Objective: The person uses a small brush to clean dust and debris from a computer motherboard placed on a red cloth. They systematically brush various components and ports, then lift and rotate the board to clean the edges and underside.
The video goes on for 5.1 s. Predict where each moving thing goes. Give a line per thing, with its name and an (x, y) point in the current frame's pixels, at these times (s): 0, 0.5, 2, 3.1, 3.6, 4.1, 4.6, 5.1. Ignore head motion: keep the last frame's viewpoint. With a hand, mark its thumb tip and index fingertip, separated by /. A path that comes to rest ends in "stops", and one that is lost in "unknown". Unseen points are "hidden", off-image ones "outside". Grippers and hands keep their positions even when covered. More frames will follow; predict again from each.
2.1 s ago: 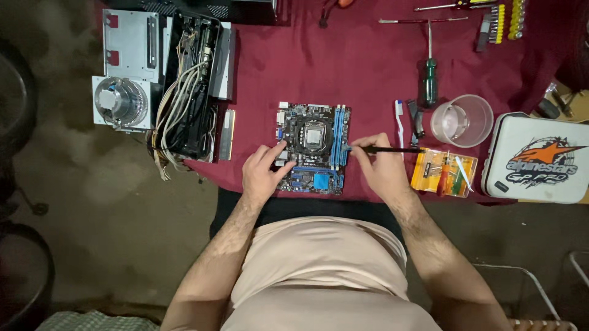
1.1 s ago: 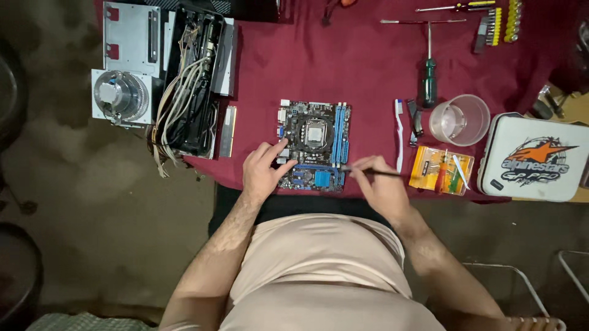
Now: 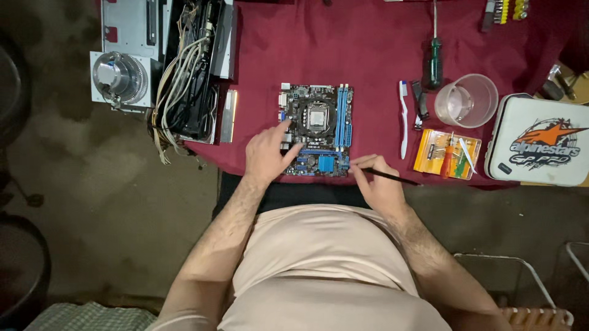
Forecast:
thin black-handled brush: (383, 175) (378, 181) (370, 180) (385, 180) (387, 175) (385, 173) (384, 165) (387, 157)
right hand: (354, 166)/(359, 167) (351, 172)/(357, 172) (347, 173)/(350, 173) (357, 176)/(362, 177) (360, 166)/(366, 167) (359, 169)/(364, 169) (358, 156)/(361, 158) (359, 152)/(363, 154)

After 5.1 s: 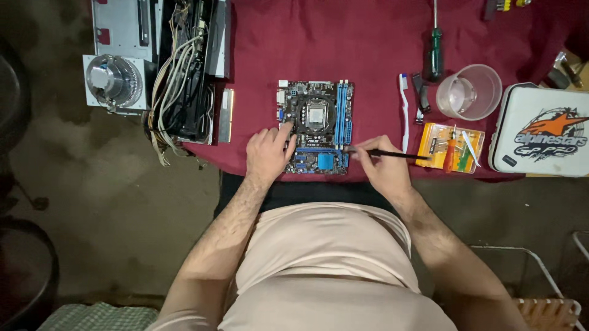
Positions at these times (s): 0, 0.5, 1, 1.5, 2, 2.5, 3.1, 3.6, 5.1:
thin black-handled brush: (387, 154) (374, 162) (375, 176) (367, 175) (370, 164) (378, 132) (374, 109) (366, 147) (373, 156)
black and blue computer motherboard: (314, 127) (314, 127) (314, 127) (314, 127) (314, 127) (315, 127) (315, 112) stops
left hand: (295, 135)/(291, 125) (295, 136)/(291, 125) (294, 136)/(291, 125) (294, 136)/(291, 125) (293, 135)/(290, 122) (293, 135)/(278, 120) (295, 123)/(278, 109) (292, 131)/(287, 111) (292, 131)/(288, 111)
right hand: (358, 150)/(362, 151) (352, 157)/(355, 158) (353, 173)/(357, 174) (343, 173)/(348, 172) (351, 165)/(353, 163) (367, 131)/(352, 126) (364, 110)/(353, 108) (338, 142)/(337, 148) (347, 148)/(345, 154)

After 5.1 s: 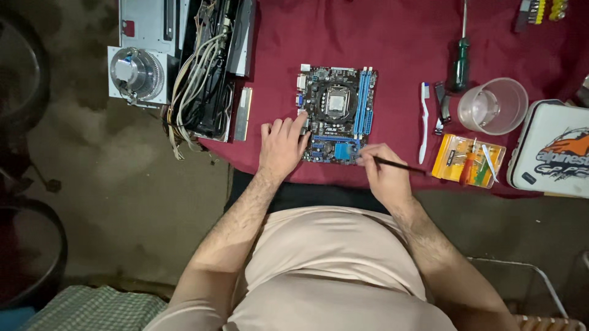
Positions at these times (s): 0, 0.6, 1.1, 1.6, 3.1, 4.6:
thin black-handled brush: (390, 164) (378, 158) (333, 169) (332, 169) (352, 166) (362, 162)
right hand: (364, 154)/(362, 160) (354, 160)/(353, 165) (344, 179)/(333, 157) (341, 180)/(332, 160) (344, 169)/(349, 165) (340, 152)/(342, 155)

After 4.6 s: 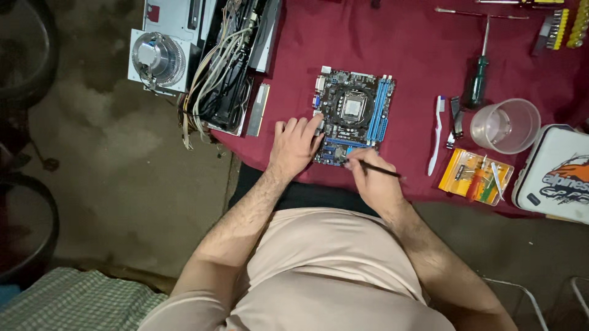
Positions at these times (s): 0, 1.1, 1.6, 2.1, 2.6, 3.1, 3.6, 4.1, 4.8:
thin black-handled brush: (374, 168) (371, 167) (395, 163) (391, 183) (395, 175) (375, 171) (372, 178) stops
right hand: (353, 157)/(354, 160) (351, 157)/(349, 155) (374, 156)/(377, 152) (372, 172)/(373, 174) (372, 164)/(374, 165) (353, 164)/(356, 164) (352, 168)/(352, 170) (346, 169)/(350, 169) (352, 168)/(354, 168)

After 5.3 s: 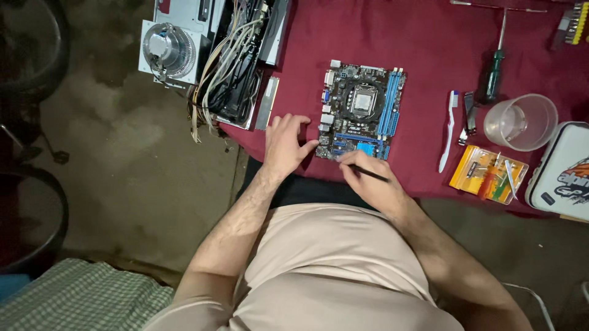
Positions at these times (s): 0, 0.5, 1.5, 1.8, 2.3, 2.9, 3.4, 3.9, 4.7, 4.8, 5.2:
thin black-handled brush: (364, 171) (370, 171) (382, 163) (381, 164) (386, 155) (359, 153) (352, 157) (357, 171) (373, 174) (355, 171) (360, 152)
left hand: (316, 143)/(309, 122) (316, 146)/(304, 134) stops
right hand: (343, 164)/(345, 162) (350, 166)/(352, 164) (360, 155)/(362, 154) (356, 154)/(360, 154) (360, 147)/(363, 147) (337, 146)/(340, 143) (331, 159)/(335, 157) (336, 165)/(337, 163) (347, 163)/(351, 164) (345, 167)/(348, 166) (344, 146)/(345, 143)

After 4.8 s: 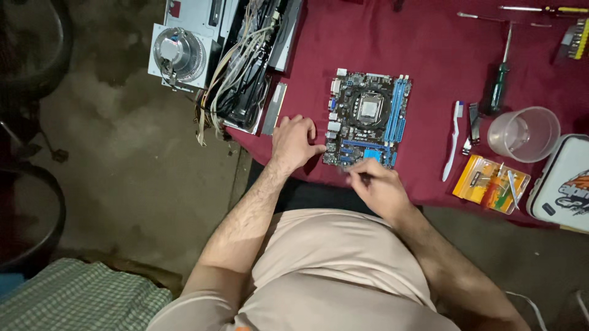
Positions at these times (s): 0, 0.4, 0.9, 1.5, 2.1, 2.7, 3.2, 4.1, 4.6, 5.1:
thin black-handled brush: (362, 177) (367, 158) (373, 153) (381, 141) (374, 147) (399, 139) (398, 144) (419, 137) (420, 138) (362, 140)
right hand: (351, 172)/(355, 171) (352, 152)/(352, 149) (352, 147)/(353, 145) (360, 142)/(362, 140) (350, 141)/(354, 141) (372, 137)/(377, 135) (372, 140)/(376, 137) (393, 135)/(399, 133) (394, 136)/(400, 134) (342, 139)/(345, 138)

